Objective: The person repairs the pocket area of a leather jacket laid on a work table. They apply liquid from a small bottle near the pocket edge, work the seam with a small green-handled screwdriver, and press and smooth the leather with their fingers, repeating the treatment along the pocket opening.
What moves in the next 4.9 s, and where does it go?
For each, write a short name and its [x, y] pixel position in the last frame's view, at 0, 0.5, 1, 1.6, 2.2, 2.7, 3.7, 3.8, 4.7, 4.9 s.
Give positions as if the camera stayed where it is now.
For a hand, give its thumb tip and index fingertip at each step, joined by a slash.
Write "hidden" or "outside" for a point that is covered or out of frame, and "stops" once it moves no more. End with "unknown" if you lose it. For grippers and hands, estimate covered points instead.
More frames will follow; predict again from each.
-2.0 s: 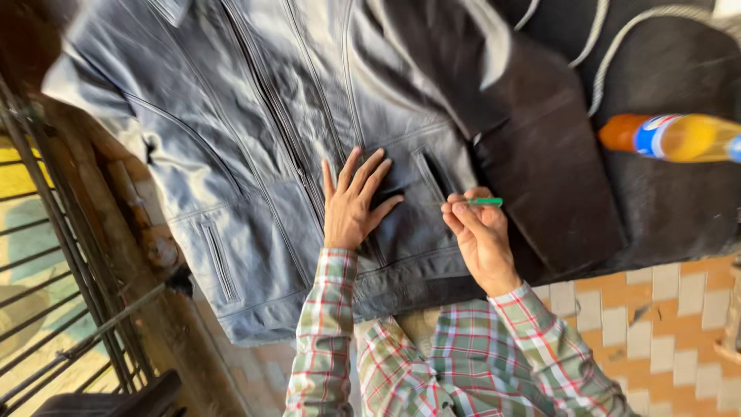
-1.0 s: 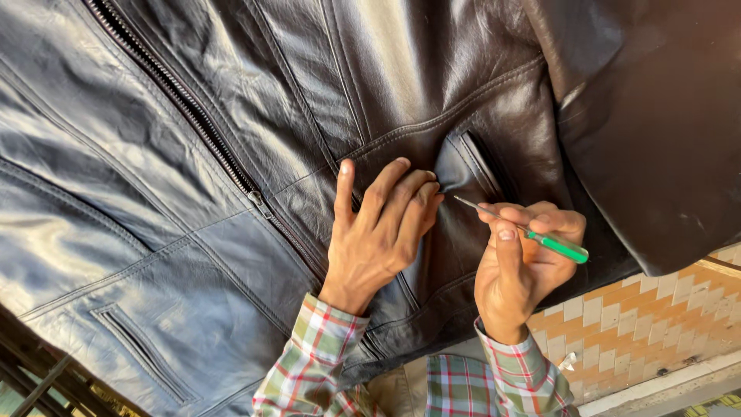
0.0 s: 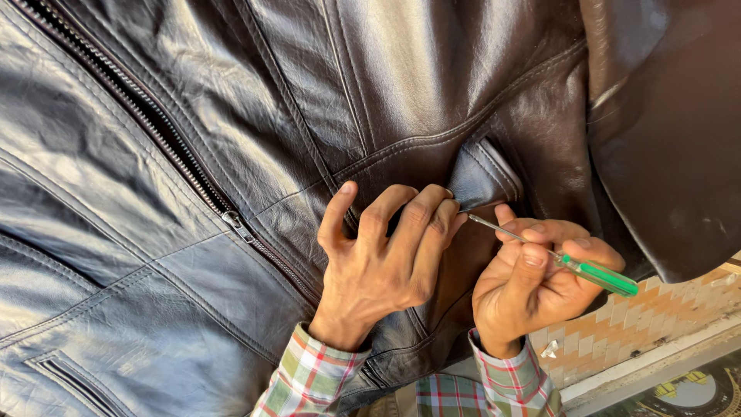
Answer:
green-handled screwdriver: [558, 257] [571, 232] [552, 246] [546, 244] [552, 245] [552, 245] [546, 247] [552, 246] [581, 202] [578, 201]
dark leather jacket: [347, 197] [336, 188] [354, 176] [360, 171] [363, 165] [365, 158] [361, 151] [360, 149] [357, 140] [358, 140]
left hand: [447, 215]/[443, 198] [454, 204]/[438, 192] [456, 196]/[442, 187] [455, 196]/[443, 186] [455, 194]/[445, 185] [454, 191]/[444, 183] stops
right hand: [540, 242]/[579, 238] [555, 223]/[566, 215] [543, 227]/[578, 220] [536, 223]/[571, 224] [540, 224]/[574, 228] [539, 225]/[573, 231] [534, 223]/[565, 235] [538, 220]/[572, 233] [547, 187]/[586, 179] [543, 185]/[582, 178]

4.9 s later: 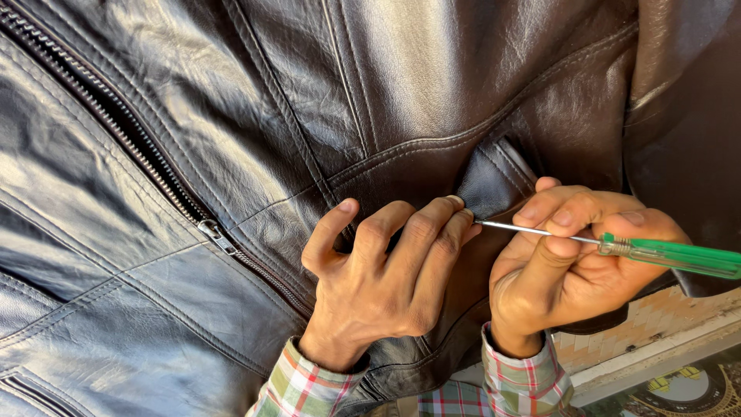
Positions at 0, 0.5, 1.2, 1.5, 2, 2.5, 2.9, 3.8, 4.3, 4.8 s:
green-handled screwdriver: [608, 244] [622, 250] [626, 246] [627, 244] [636, 216] [624, 224] [616, 225] [615, 226] [618, 225] [612, 229]
right hand: [568, 223]/[614, 217] [580, 227]/[631, 221] [584, 221]/[635, 217] [587, 221]/[638, 214] [600, 198]/[691, 165] [572, 201]/[648, 172] [566, 205]/[637, 174] [561, 202]/[639, 169] [570, 206]/[645, 170] [566, 206]/[643, 171]

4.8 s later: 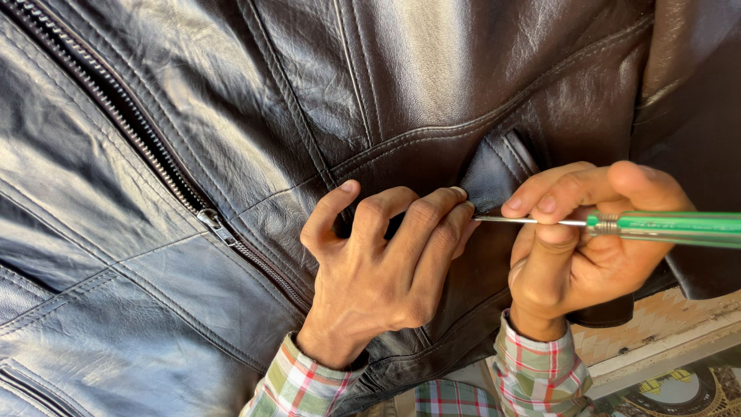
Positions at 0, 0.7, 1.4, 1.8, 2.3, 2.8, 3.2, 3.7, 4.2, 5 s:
green-handled screwdriver: [604, 225] [613, 226] [613, 227] [613, 231] [628, 226] [633, 232] [632, 231] [629, 241] [593, 283] [624, 272]
right hand: [561, 202]/[636, 168] [573, 203]/[650, 168] [573, 203]/[652, 170] [569, 204]/[648, 176] [591, 201]/[670, 170] [597, 201]/[681, 173] [596, 199]/[678, 175] [592, 203]/[680, 178] [558, 242]/[629, 245] [579, 231]/[660, 242]

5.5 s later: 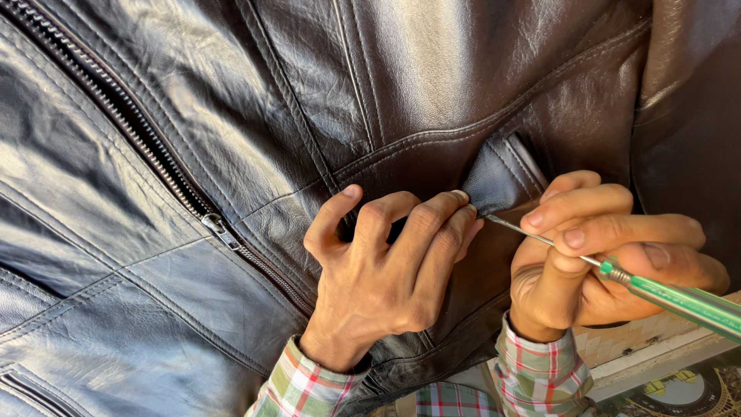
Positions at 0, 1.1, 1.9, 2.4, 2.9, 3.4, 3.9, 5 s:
green-handled screwdriver: [611, 271] outside hidden hidden hidden hidden hidden hidden
dark leather jacket: [353, 199] [306, 168] stops
right hand: [571, 223]/[643, 240] outside unknown

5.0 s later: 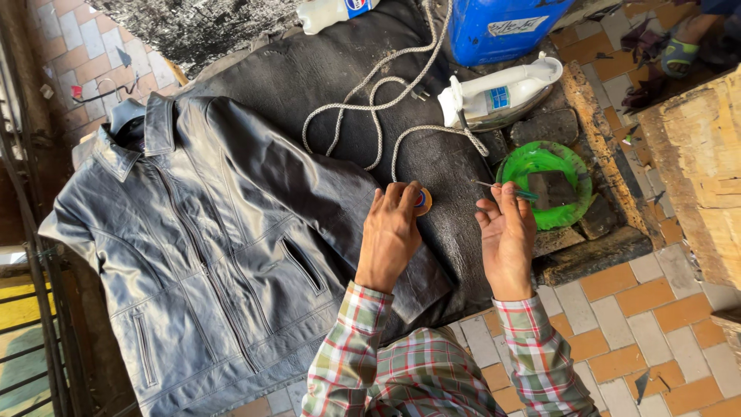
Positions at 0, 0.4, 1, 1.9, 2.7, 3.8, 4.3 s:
green-handled screwdriver: [509, 191] [507, 197] [397, 236] [274, 279] [283, 283] stops
blue Pepsi bottle cap: [419, 198] [419, 201] [405, 206] hidden hidden hidden hidden
dark leather jacket: [232, 253] [232, 253] [232, 253] [232, 253] [245, 275] stops
left hand: [417, 205]/[419, 184] [415, 219]/[428, 182] [387, 253]/[367, 205] [232, 279]/[224, 260] [247, 277]/[248, 271] [240, 276]/[241, 273] [241, 276]/[241, 273]
right hand: [512, 190]/[504, 189] [518, 197]/[509, 195] [517, 236]/[511, 233] [271, 279]/[277, 273] [280, 279]/[290, 276] [282, 285]/[300, 271] [280, 285]/[293, 275]

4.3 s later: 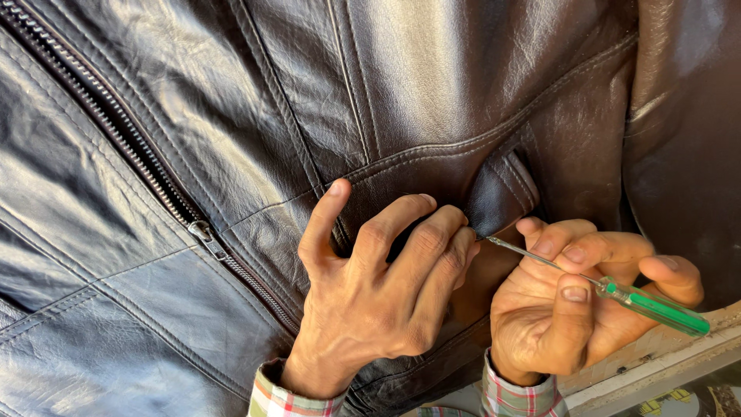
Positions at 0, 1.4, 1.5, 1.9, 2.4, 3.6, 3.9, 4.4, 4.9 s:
green-handled screwdriver: [602, 286] [601, 291] [601, 296] [596, 296] [609, 304] [579, 293] [598, 288] [572, 287] [569, 284]
left hand: [460, 247]/[458, 235] [459, 247]/[461, 233] [458, 246]/[460, 233] [457, 244]/[459, 231] [458, 244]/[458, 232] [458, 241]/[453, 221] [454, 240]/[450, 209] [444, 238]/[444, 218] [446, 242]/[444, 221]
right hand: [581, 269]/[651, 252] [580, 273]/[658, 258] [578, 275]/[661, 260] [578, 278]/[659, 267] [585, 288]/[666, 280] [563, 276]/[631, 266] [579, 271]/[644, 260] [553, 266]/[613, 258] [551, 265]/[607, 261]

